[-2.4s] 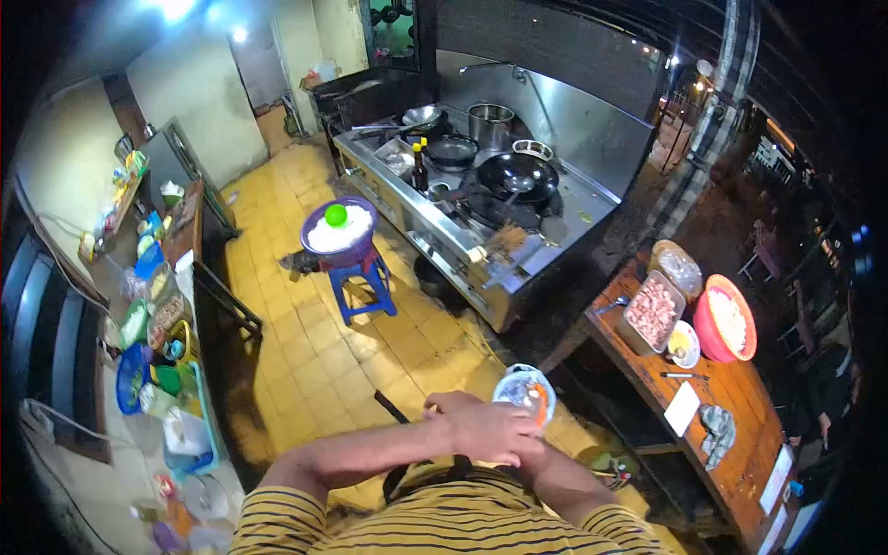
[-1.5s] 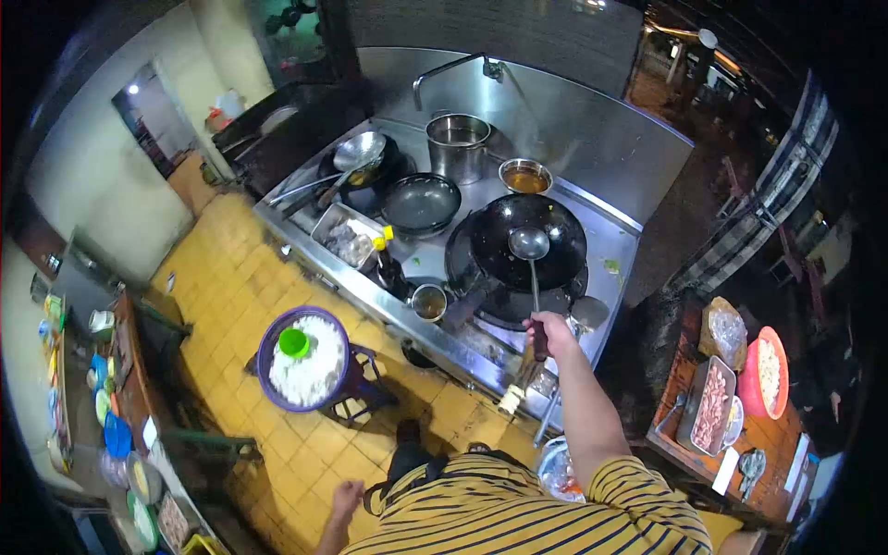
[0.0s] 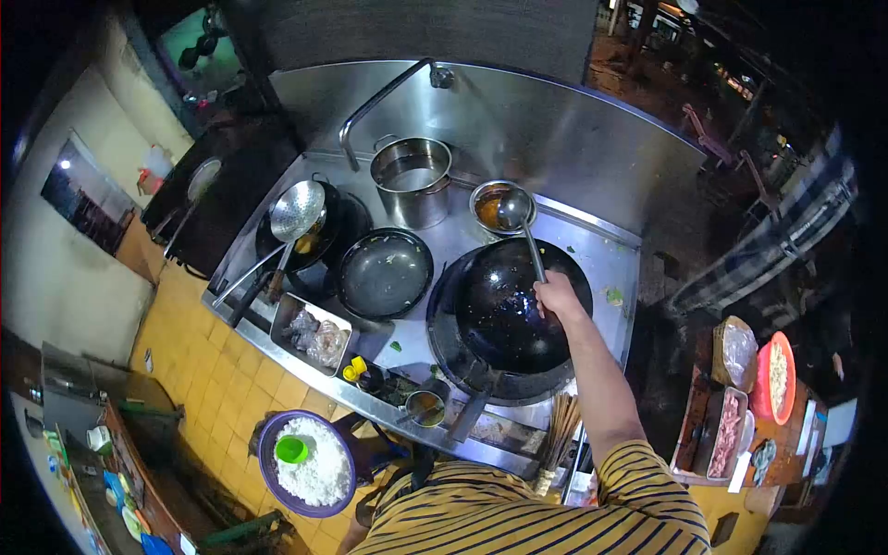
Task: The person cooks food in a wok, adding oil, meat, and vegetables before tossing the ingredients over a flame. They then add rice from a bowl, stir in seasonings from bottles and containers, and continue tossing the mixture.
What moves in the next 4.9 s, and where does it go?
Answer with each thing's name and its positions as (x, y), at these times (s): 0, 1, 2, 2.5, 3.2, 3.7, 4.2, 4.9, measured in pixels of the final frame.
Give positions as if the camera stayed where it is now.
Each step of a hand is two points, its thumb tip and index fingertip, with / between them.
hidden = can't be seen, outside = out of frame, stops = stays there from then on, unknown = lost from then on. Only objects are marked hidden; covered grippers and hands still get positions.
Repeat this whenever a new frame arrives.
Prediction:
long steel ladle with wooden grip: (530, 247) (538, 357) (532, 373) stops
long gas lighter: (744, 438) (744, 438) (744, 438) (744, 438) (744, 438) (728, 483) (635, 508) (574, 519)
left hand: (382, 504)/(380, 506) (403, 466)/(402, 473) (486, 450)/(493, 455) (500, 397)/(504, 403) (558, 397)/(555, 395) (538, 403)/(530, 396) (463, 412)/(450, 397) (488, 416)/(486, 419)
right hand: (537, 283)/(537, 285) (514, 416)/(529, 403) outside (587, 545)/(586, 547) (739, 459)/(739, 461) (721, 502)/(721, 500) (638, 524)/(634, 524) (573, 522)/(579, 505)

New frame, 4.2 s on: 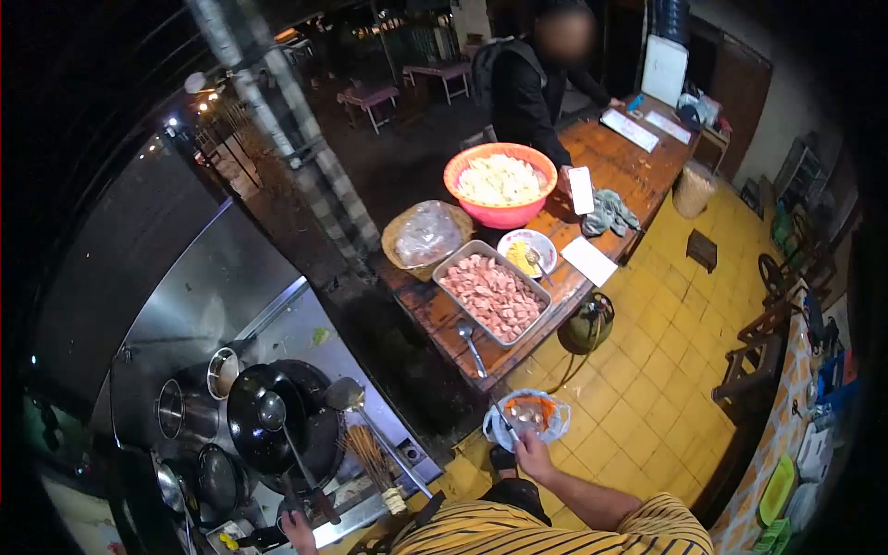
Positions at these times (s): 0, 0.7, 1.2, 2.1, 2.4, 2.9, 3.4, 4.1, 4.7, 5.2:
black wok with handle: (266, 419) (267, 420) (242, 440) (194, 459) (198, 459) (200, 460) (209, 456) (260, 429) (264, 421) (264, 421)
long steel ladle with wooden grip: (296, 455) (296, 455) (269, 458) (209, 475) (212, 475) (216, 479) (228, 473) (287, 447) (301, 438) (301, 438)
long gas lighter: (508, 427) (367, 532) (329, 450) (274, 448) (270, 399) (272, 450) (284, 385) (439, 335) (558, 290) hidden
left hand: (291, 513)/(280, 511) (297, 503)/(301, 505) (273, 523)/(274, 517) outside/(222, 553) outside/(221, 549) outside outside/(236, 546) (289, 540)/(283, 526) outside outside
right hand: (518, 439)/(518, 442) (374, 526)/(366, 511) (343, 456)/(339, 452) (284, 447)/(293, 448) (272, 402)/(278, 402) (280, 451)/(288, 454) (290, 397)/(297, 399) outside (567, 304)/(565, 300) (490, 487)/(489, 486)

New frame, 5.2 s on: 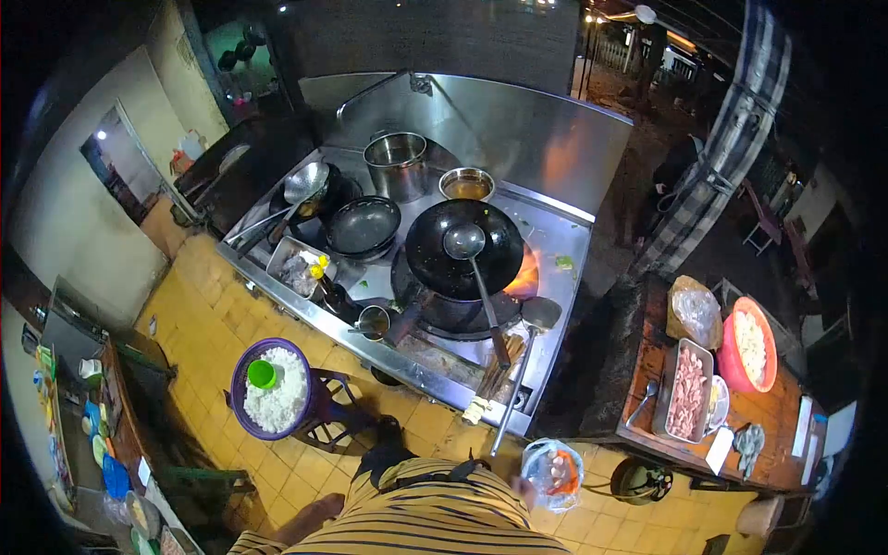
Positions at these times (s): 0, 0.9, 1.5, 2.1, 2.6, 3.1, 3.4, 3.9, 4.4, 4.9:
long steel ladle with wooden grip: (483, 293) (472, 281) (464, 303) (496, 298) (469, 295) (431, 260) stops
small metal cup: (373, 322) (373, 322) (375, 322) (385, 260) (384, 315) (383, 320) (382, 323) stops
left hand: (356, 499)/(356, 497) (311, 400)/(312, 402) (364, 333)/(363, 332) (376, 273)/(374, 281) (373, 319)/(368, 325) (308, 339)/(315, 342) (260, 371)/(268, 375) (261, 397)/(268, 403) (268, 395)/(276, 400) (262, 383)/(270, 388)
right hand: (514, 482)/(514, 480) (442, 327)/(459, 311) (442, 350)/(456, 344) (496, 358)/(507, 341) (464, 333)/(469, 316) (266, 286)/(270, 289) (302, 282)/(308, 280) (312, 274)/(315, 274) (306, 282)/(309, 281) (300, 268)/(301, 268)

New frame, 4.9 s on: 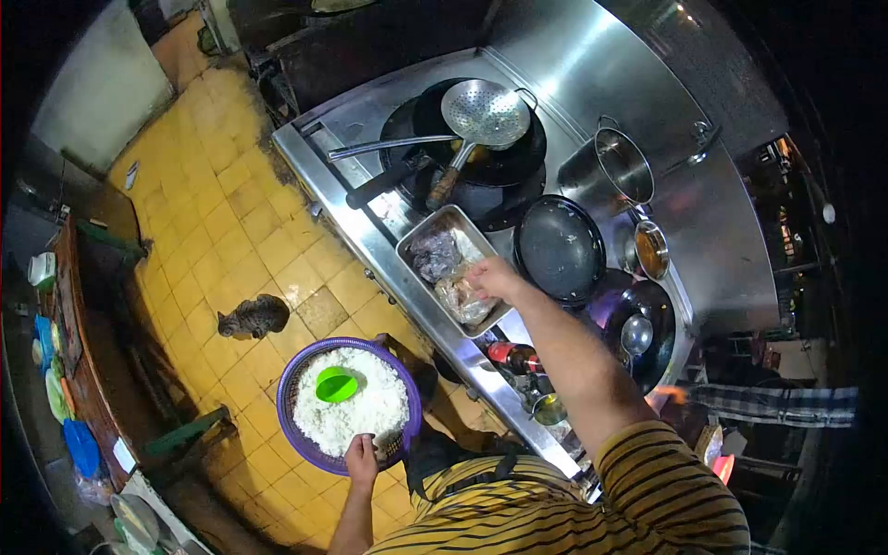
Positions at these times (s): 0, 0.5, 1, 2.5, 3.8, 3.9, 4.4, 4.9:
handful of pale raw meat: (472, 286) (635, 341) (621, 359) (621, 359) (621, 359) (621, 359) (621, 359) hidden
handful of greyish raw seafood: hidden hidden hidden (438, 247) (556, 262) (620, 306) (635, 357) hidden
left hand: (366, 434)/(372, 436) (370, 419)/(377, 423) (382, 401)/(386, 405) (345, 451)/(354, 457) (343, 433)/(351, 435) (346, 428)/(353, 429) (365, 409)/(372, 412) (352, 418)/(360, 420)
right hand: (471, 282)/(470, 280) (647, 333)/(641, 331) (655, 363)/(657, 358) (438, 260)/(438, 247) (550, 258)/(544, 255) (615, 297)/(610, 293) (665, 355)/(664, 351) (668, 360)/(675, 354)

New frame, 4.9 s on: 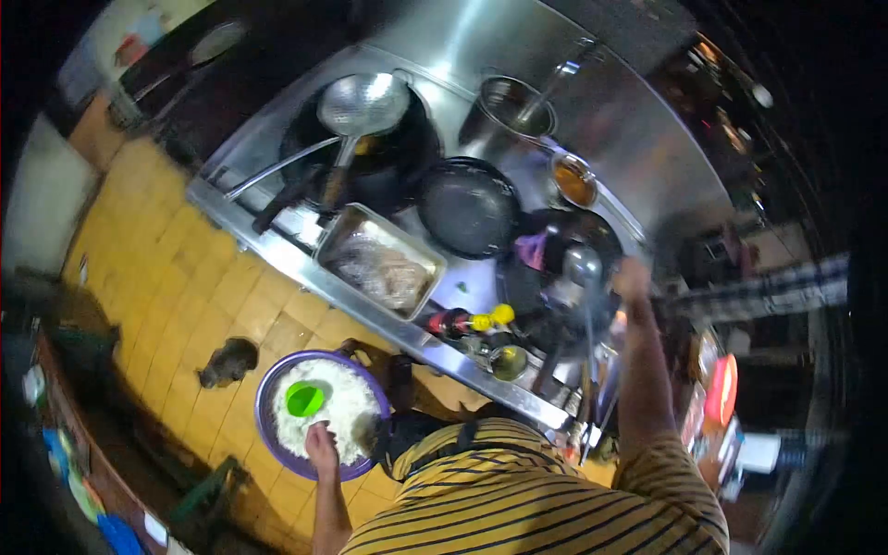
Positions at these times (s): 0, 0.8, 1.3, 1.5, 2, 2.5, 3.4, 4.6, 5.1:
long steel ladle with wooden grip: (588, 326) (588, 326) (588, 326) (588, 326) (596, 335) (603, 340) (591, 342) stops
left hand: (319, 424)/(328, 424) (324, 479)/(334, 482) (319, 447)/(329, 446) (329, 429)/(339, 429) (421, 442)/(423, 443) (457, 485)/(449, 486) (419, 470)/(415, 467) (508, 482)/(500, 484) (480, 493)/(473, 494)
right hand: (615, 281)/(621, 273) (450, 212)/(453, 203) (423, 199)/(425, 191) (402, 186)/(410, 173) (611, 378)/(626, 371) (616, 400)/(621, 378) (600, 412)/(598, 410) (689, 425)/(688, 423) (696, 425)/(695, 422)

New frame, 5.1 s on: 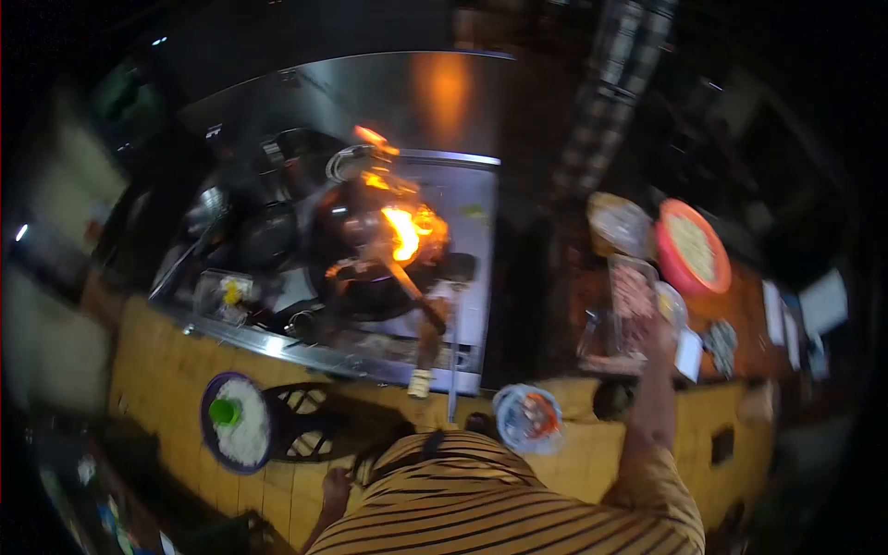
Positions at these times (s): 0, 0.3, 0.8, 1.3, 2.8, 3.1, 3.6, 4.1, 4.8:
metal spoon: hidden hidden hidden (675, 322) (683, 328) (585, 287) (365, 243) (446, 247) hidden
handful of pink sausage slices: (653, 326) (645, 327) (376, 257) hidden hidden hidden hidden hidden hidden
left hand: (343, 466)/(347, 471) (307, 476)/(316, 482) (292, 466)/(303, 472) unknown
right hand: (654, 312)/(651, 310) (656, 314)/(653, 311) (399, 239)/(395, 244) (650, 337)/(648, 342) (686, 341)/(684, 339) (603, 310)/(599, 310) (375, 259)/(381, 257) (459, 277)/(460, 278) (629, 314)/(621, 312)

